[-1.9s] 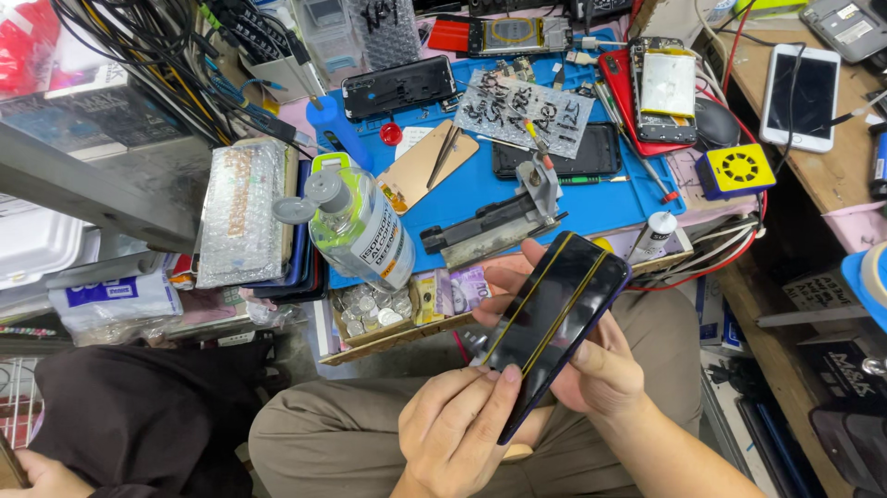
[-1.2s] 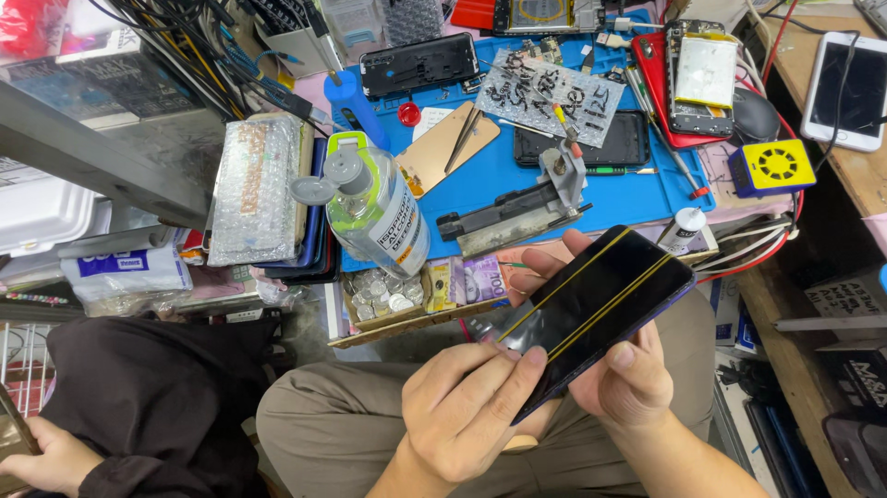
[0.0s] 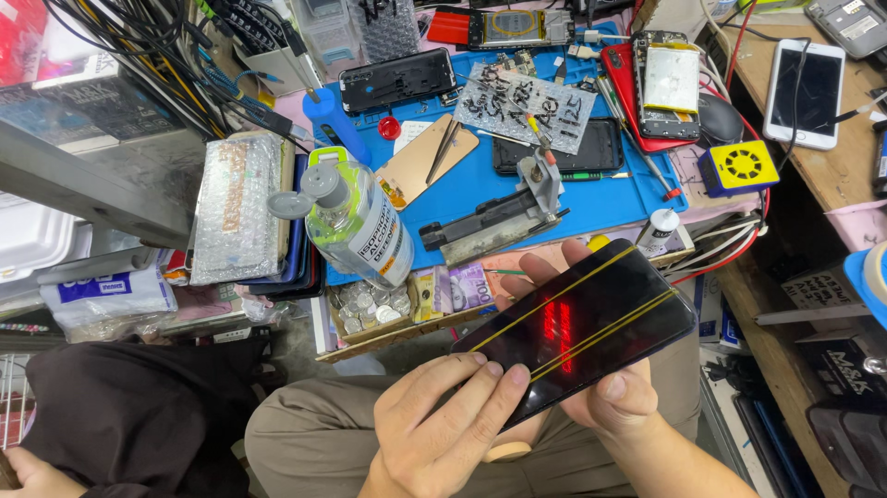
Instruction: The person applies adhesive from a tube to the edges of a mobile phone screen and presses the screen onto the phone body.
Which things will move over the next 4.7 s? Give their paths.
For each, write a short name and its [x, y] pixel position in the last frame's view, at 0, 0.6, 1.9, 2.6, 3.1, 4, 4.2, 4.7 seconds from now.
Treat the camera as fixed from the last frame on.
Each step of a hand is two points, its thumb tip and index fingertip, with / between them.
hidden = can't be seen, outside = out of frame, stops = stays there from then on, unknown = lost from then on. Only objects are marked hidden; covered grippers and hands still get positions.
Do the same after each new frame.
black phone with yellow rubber bands: [575, 333] [592, 353] [556, 317] [568, 327] [585, 368] [604, 362] [607, 364] [603, 344]
left hand: [514, 395]/[518, 366] [522, 403]/[546, 401] [517, 379]/[510, 356] [527, 407]/[509, 366] [530, 416]/[537, 389] [384, 397]/[394, 376] [404, 413]/[397, 395] [391, 265]/[294, 191]
right hand: [606, 383]/[571, 243] [641, 419]/[596, 260] [604, 351]/[543, 228] [576, 289]/[548, 256] [582, 337]/[603, 355] [599, 337]/[623, 357] [602, 339]/[622, 357] [600, 323]/[614, 338]

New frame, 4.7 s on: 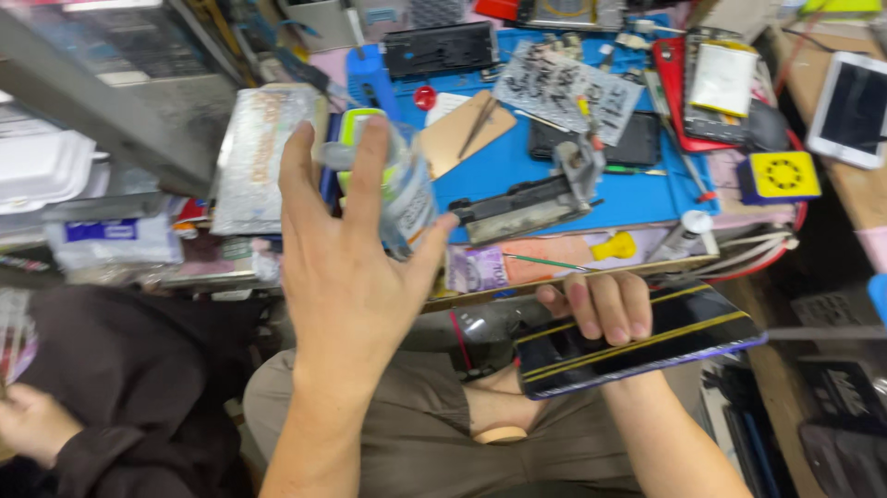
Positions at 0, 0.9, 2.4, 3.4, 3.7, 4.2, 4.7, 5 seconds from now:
black phone with yellow rubber bands: [635, 340] [656, 372] [645, 358] [631, 357] [635, 353] [634, 355] [610, 344] [608, 345]
clear isopropyl alcohol bottle: [392, 191] [202, 245] [403, 194] [400, 214] [404, 175] [414, 191] stops
left hand: [440, 231]/[371, 137] [144, 291]/[159, 257] [435, 207]/[387, 126] [422, 257]/[324, 218] [439, 202]/[342, 165] [436, 233]/[358, 204] [591, 434]/[588, 353] [638, 442]/[641, 365]
right hand: [635, 319]/[646, 337] [686, 368]/[671, 381] [659, 343]/[655, 360] [634, 348]/[643, 360] [635, 346]/[645, 358] [632, 343]/[644, 355] [623, 335]/[627, 349] [628, 333]/[627, 350]

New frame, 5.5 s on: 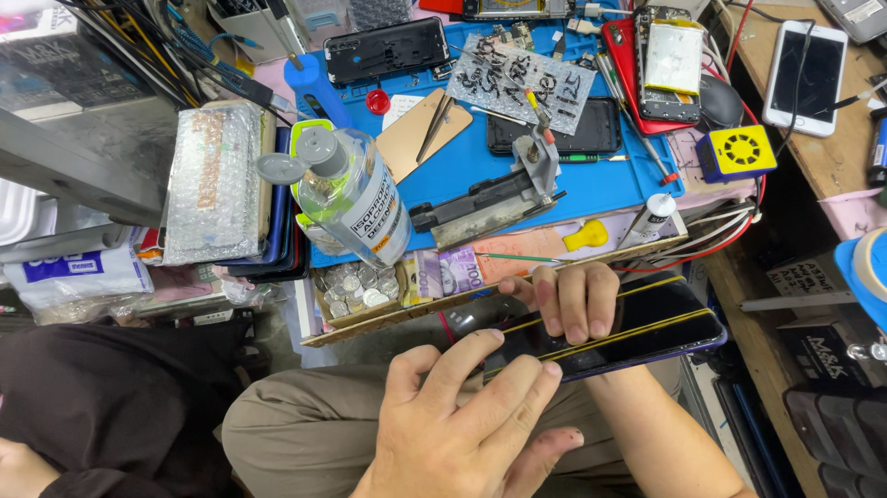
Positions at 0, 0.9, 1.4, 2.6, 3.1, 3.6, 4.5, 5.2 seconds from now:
black phone with yellow rubber bands: [599, 335] [623, 327] [640, 357] [615, 330] [605, 332] [605, 340] [513, 351] [472, 360]
left hand: [571, 434]/[550, 372] [546, 439]/[516, 399] [435, 381]/[445, 359] [514, 421]/[444, 369] [552, 401]/[449, 376] [556, 405]/[474, 389] [499, 393]/[469, 372] [436, 379]/[387, 368]
right hand: [596, 318]/[604, 334] [613, 298]/[633, 327] [640, 338]/[659, 355] [611, 310]/[629, 327] [602, 312]/[624, 331] [604, 320]/[625, 342] [523, 353]/[498, 338] [527, 346]/[518, 347]

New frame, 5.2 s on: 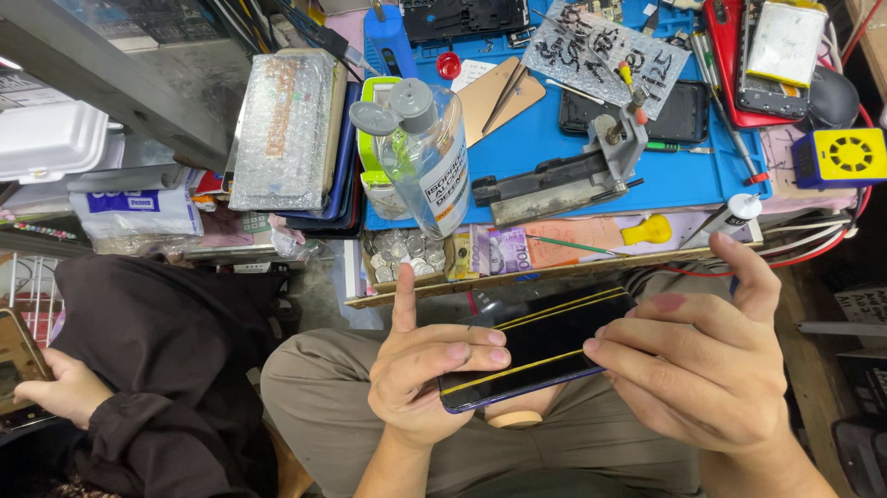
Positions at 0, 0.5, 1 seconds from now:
black phone with yellow rubber bands: [543, 347] [582, 313] [458, 303]
left hand: [500, 361]/[458, 342] [534, 337]/[529, 306] [418, 329]/[382, 297]
right hand: [600, 342]/[596, 342] [643, 333]/[663, 293] [802, 224]/[831, 214]

